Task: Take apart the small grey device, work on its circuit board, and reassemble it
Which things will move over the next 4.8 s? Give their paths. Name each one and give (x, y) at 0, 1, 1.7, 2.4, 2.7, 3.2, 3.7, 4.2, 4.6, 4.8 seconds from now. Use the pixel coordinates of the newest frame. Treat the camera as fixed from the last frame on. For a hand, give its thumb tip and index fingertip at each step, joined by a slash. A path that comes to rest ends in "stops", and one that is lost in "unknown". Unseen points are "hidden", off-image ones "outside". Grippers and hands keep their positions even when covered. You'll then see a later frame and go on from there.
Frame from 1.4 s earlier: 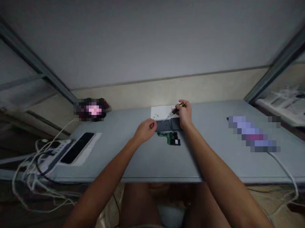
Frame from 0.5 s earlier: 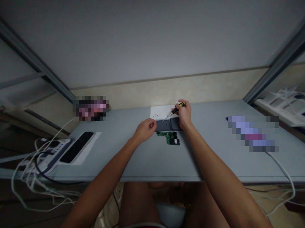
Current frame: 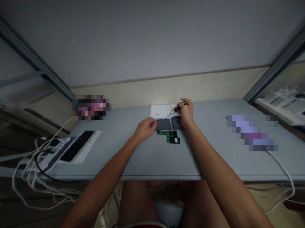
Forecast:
black and yellow screwdriver: (176, 109) (184, 119) (191, 118) (180, 125) (174, 133) (176, 134) (177, 126) (174, 126) stops
green circuit board: (170, 136) (170, 136) (170, 136) (170, 136) (167, 136) (170, 137) (169, 126) (167, 126) stops
grey device cover: (177, 122) (177, 124) (182, 125) (185, 122) (188, 120) stops
left hand: (156, 123)/(154, 128) (154, 123)/(157, 121) (149, 122)/(152, 118) (151, 121)/(149, 127) (151, 120)/(151, 123) (151, 121)/(152, 123) (151, 122)/(152, 122) (153, 121)/(155, 123) stops
right hand: (179, 104)/(181, 99) (178, 120)/(176, 117) (184, 123)/(181, 117) (173, 127)/(169, 125) (166, 138)/(167, 135) (172, 145)/(167, 133) (170, 131)/(169, 123) (165, 131)/(166, 125) stops

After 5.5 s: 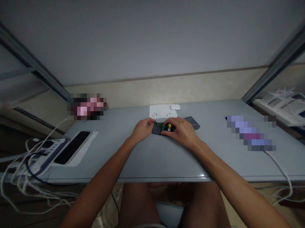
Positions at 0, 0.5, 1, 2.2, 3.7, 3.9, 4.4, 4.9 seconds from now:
black and yellow screwdriver: (172, 127) (171, 129) (193, 108) (178, 111) (178, 113) (177, 111) (176, 108) (175, 108)
left hand: (152, 123)/(156, 123) (151, 124)/(154, 125) (170, 135)/(170, 124) (169, 136)/(169, 125) (159, 121)/(161, 122) (161, 122)/(163, 123) (164, 124)/(164, 125) (164, 124)/(163, 126)
right hand: (162, 132)/(165, 126) (164, 136)/(163, 125) (202, 92)/(192, 96) (177, 105)/(177, 110) (183, 100)/(180, 110) (180, 100)/(180, 105) (180, 100)/(181, 92) (177, 103)/(180, 92)

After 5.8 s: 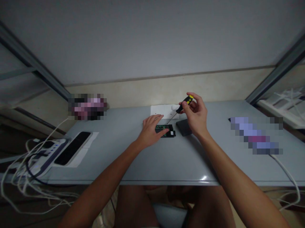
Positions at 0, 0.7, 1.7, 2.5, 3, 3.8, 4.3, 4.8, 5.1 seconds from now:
black and yellow screwdriver: (180, 109) (176, 113) (174, 115) (174, 116) (174, 116) (174, 116) (174, 117) (174, 116) (177, 116)
left hand: (167, 129)/(165, 117) (170, 137)/(169, 126) stops
right hand: (181, 103)/(186, 94) (174, 108)/(178, 100) (172, 111)/(174, 102) (170, 112)/(175, 105) (170, 113)/(174, 104) (172, 113)/(174, 105) (172, 113)/(174, 105) (171, 112)/(175, 105) (173, 110)/(178, 108)

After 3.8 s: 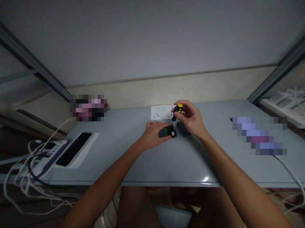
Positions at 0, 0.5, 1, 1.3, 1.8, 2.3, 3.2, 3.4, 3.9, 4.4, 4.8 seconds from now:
right hand: (173, 113)/(175, 106) (173, 113)/(175, 105) (172, 113)/(176, 105) (174, 110)/(179, 108) (188, 101)/(180, 109) (181, 104)/(182, 110) (188, 98)/(178, 108) (184, 102)/(182, 108) (187, 98)/(179, 104) (190, 97)/(181, 105) (184, 102)/(183, 107)

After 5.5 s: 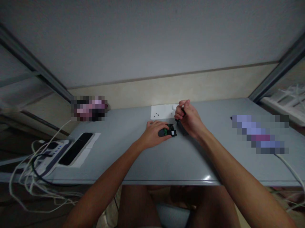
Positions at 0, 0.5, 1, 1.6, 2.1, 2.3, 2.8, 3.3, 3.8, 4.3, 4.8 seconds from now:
right hand: (187, 98)/(181, 107) (182, 104)/(185, 108) (182, 103)/(181, 106) (181, 102)/(179, 108) (189, 96)/(180, 106) (182, 101)/(177, 104) (183, 101)/(182, 108) (179, 104)/(183, 111) (179, 104)/(179, 107) (175, 105)/(175, 107) (179, 103)/(175, 108)

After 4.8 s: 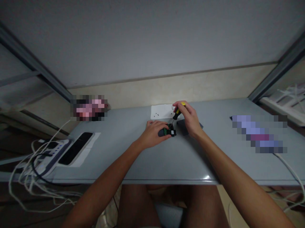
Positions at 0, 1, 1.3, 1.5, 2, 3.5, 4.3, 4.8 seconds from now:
black and yellow screwdriver: (176, 115) (179, 115) (183, 113) (184, 111) (180, 110) hidden hidden (184, 109)
left hand: (171, 136)/(168, 131) (171, 136)/(169, 131) (171, 136)/(169, 131) (171, 136)/(169, 131) (171, 136)/(170, 131) (171, 136)/(170, 129) (169, 135)/(170, 125) (162, 124)/(162, 118)
right hand: (179, 103)/(175, 107) (178, 102)/(178, 110) (187, 97)/(184, 107) (191, 96)/(187, 106) (184, 101)/(181, 106) unknown

